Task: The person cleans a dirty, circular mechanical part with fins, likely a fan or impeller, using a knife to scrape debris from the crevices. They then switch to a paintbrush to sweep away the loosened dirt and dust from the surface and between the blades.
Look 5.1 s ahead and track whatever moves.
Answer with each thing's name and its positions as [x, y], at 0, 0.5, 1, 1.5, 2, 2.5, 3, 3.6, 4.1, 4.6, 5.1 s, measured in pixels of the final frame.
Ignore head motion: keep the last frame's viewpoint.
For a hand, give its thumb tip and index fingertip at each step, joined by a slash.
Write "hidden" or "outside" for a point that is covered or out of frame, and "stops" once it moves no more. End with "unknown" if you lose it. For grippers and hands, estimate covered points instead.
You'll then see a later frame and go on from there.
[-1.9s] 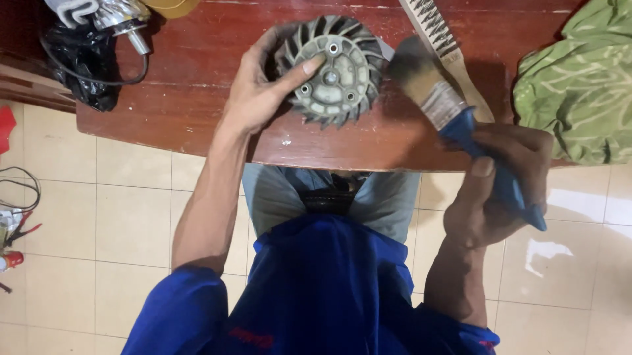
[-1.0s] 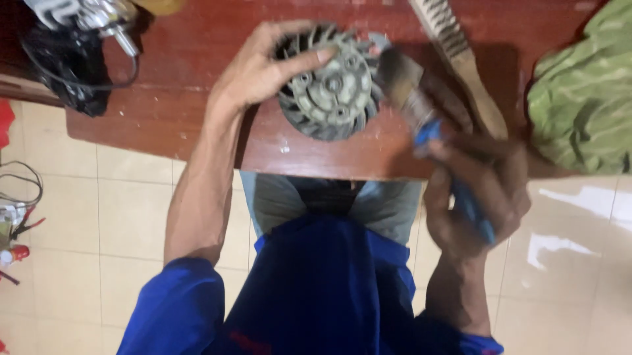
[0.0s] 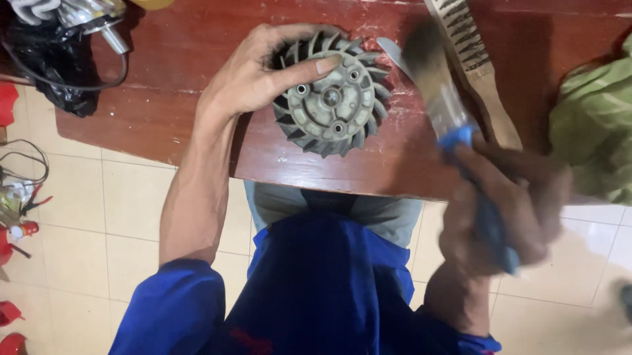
grey finned fan impeller: [330, 94] [328, 93] [331, 97] [329, 93] [341, 46] [337, 36] [348, 45] [357, 72] [351, 57] stops
blue-handled paintbrush: [457, 140] [407, 147] [446, 154] [492, 163] [371, 137] [482, 127] [437, 158] [409, 155] [384, 174] [417, 160] [443, 140]
left hand: [333, 63]/[340, 43] [328, 66]/[340, 46] [333, 67]/[345, 45] [325, 51]/[339, 25] [321, 33]/outside [376, 66]/outside [352, 69]/[314, 5] [312, 45]/[321, 3] [295, 35]/outside [312, 45]/[305, 1] [308, 42]/[302, 2]
right hand: [472, 175]/[468, 149] [416, 167]/[410, 158] [455, 181]/[453, 155] [499, 199]/[504, 176] [380, 169]/[374, 154] [485, 171]/[484, 142] [458, 203]/[459, 162] [417, 193]/[413, 182] [405, 207]/[391, 191] [416, 197]/[412, 183] [441, 179]/[443, 162]

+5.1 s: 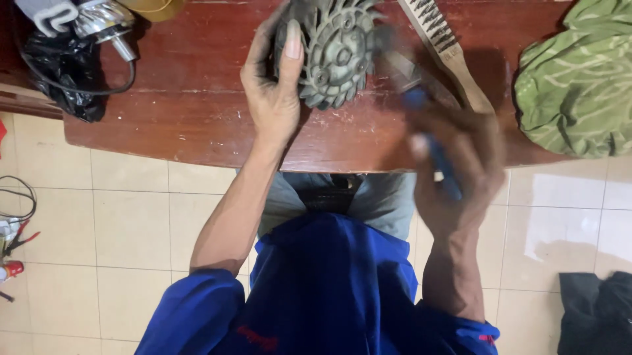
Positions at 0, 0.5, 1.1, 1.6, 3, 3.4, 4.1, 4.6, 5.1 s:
grey finned fan impeller: [331, 52] [327, 56] [320, 60] [320, 60] [327, 56] [318, 92] [329, 92] [334, 97] [326, 84]
blue-handled paintbrush: [415, 99] [426, 110] [402, 130] [406, 114] [458, 86] [447, 74] [455, 66] [435, 70] [435, 73]
left hand: [297, 36]/[289, 8] [278, 32]/[293, 14] [272, 36]/[287, 19] [273, 34]/[284, 12] [339, 78]/[298, 6] [316, 73]/[303, 12] [305, 80]/[280, 27] [329, 115]/[294, 69] [321, 104]/[266, 50]
right hand: [417, 131]/[417, 118] [437, 152]/[435, 128] [418, 145]/[416, 137] [421, 130]/[418, 120] [453, 120]/[451, 104] [449, 108]/[448, 92] [477, 95]/[471, 86] [455, 89]/[451, 70] [414, 91]/[440, 90]

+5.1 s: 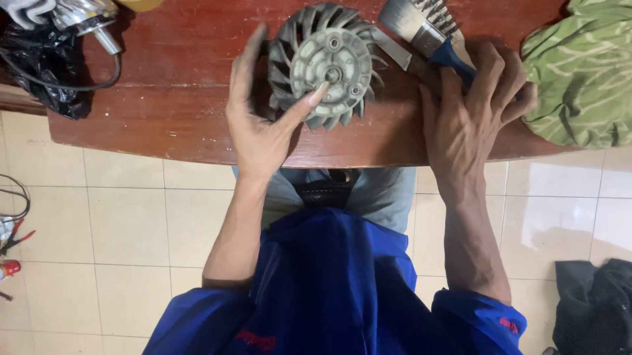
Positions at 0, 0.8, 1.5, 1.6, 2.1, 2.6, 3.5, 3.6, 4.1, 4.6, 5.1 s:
grey finned fan impeller: [327, 67] [307, 60] [307, 59] [308, 59] [306, 66] [311, 70] [314, 69] [314, 71] [321, 75] [322, 73] [316, 73]
wooden-handled knife: [411, 63] [443, 84] [387, 144] [385, 144] [368, 136] stops
left hand: [322, 89]/[261, 30] [278, 69]/[261, 41] [306, 88]/[257, 43] [305, 88]/[262, 46] [310, 92]/[261, 49] [316, 96]/[263, 49] [319, 99]/[263, 53] [320, 99]/[265, 53] [325, 108]/[271, 56] [324, 106]/[270, 57] [319, 102]/[268, 59]
right hand: [420, 73]/[448, 71] [470, 101]/[488, 95] [407, 166]/[418, 153] [400, 167]/[413, 154] [385, 171]/[372, 132] [390, 157]/[367, 127] [394, 165]/[365, 128] [394, 164]/[371, 127] [393, 163]/[372, 128] [391, 171]/[371, 137] [392, 169]/[372, 131]

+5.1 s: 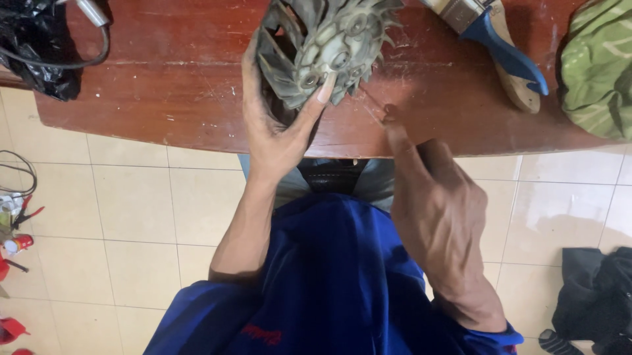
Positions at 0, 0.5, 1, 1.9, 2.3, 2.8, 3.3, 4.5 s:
grey finned fan impeller: [326, 46] [318, 49] [323, 52] [337, 56] [338, 54] [335, 55] [336, 54] [332, 43]
wooden-handled knife: [383, 122] [392, 129] [398, 119] [396, 111] [395, 109] [397, 106] [394, 107] [390, 94]
left hand: [329, 82]/[268, 29] [321, 86]/[276, 49] [335, 88]/[280, 63] [345, 97]/[281, 70] [345, 96]/[283, 72] [343, 96]/[280, 72] [344, 94]/[280, 70] [345, 90]/[277, 30]
right hand: [411, 161]/[390, 117] [414, 158]/[397, 108] [421, 153]/[405, 104] [429, 148]/[402, 95] [431, 154]/[401, 99] [426, 146]/[404, 106] [431, 153]/[402, 98] [417, 142]/[390, 78]

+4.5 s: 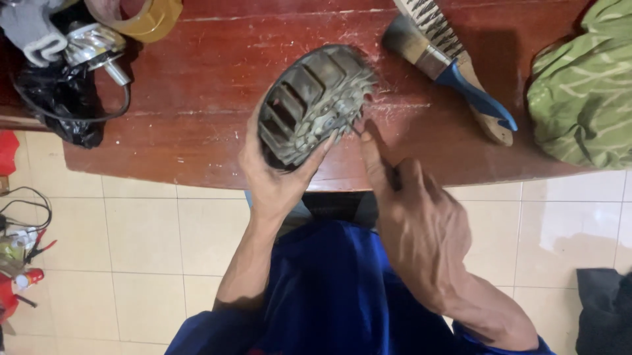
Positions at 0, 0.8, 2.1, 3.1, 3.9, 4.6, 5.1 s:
grey finned fan impeller: [316, 105] [318, 111] [322, 116] [320, 117] [322, 116] [324, 116] [310, 113]
left hand: [329, 141]/[269, 96] [331, 146]/[275, 111] [331, 152]/[279, 115] [332, 151]/[282, 114] [333, 150]/[280, 116] [334, 150]/[284, 114] [327, 148]/[272, 111]
right hand: [394, 183]/[365, 132] [401, 200]/[375, 131] [399, 189]/[373, 124] [406, 175]/[367, 127] [401, 181]/[367, 122] [393, 178]/[369, 121] [394, 173]/[361, 125]

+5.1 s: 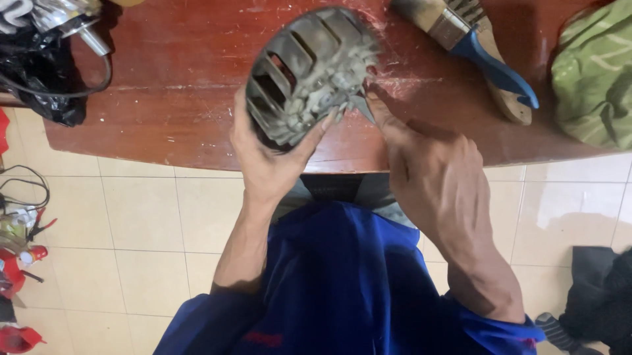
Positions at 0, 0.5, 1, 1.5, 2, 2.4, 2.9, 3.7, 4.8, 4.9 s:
grey finned fan impeller: [311, 77] [310, 74] [310, 74] [303, 78] [314, 79] [317, 83] [316, 84] [315, 80] [320, 84] [320, 86]
wooden-handled knife: [372, 117] [372, 114] [381, 125] [396, 121] [396, 118] [391, 110] [384, 106] [420, 119] [420, 133] [419, 133]
left hand: [330, 119]/[267, 75] [330, 114]/[270, 70] [330, 115]/[269, 73] [317, 119]/[269, 73] [331, 124]/[276, 69] [334, 128]/[277, 74] [333, 125]/[283, 77] [333, 124]/[278, 68] [334, 124]/[283, 73] [333, 126]/[285, 78]
right hand: [404, 147]/[369, 92] [415, 140]/[375, 89] [395, 138]/[386, 90] [413, 142]/[393, 102] [411, 139]/[394, 92] [424, 140]/[396, 87] [420, 139]/[385, 79] [423, 115]/[378, 79] [434, 133]/[381, 101] [435, 145]/[383, 97]

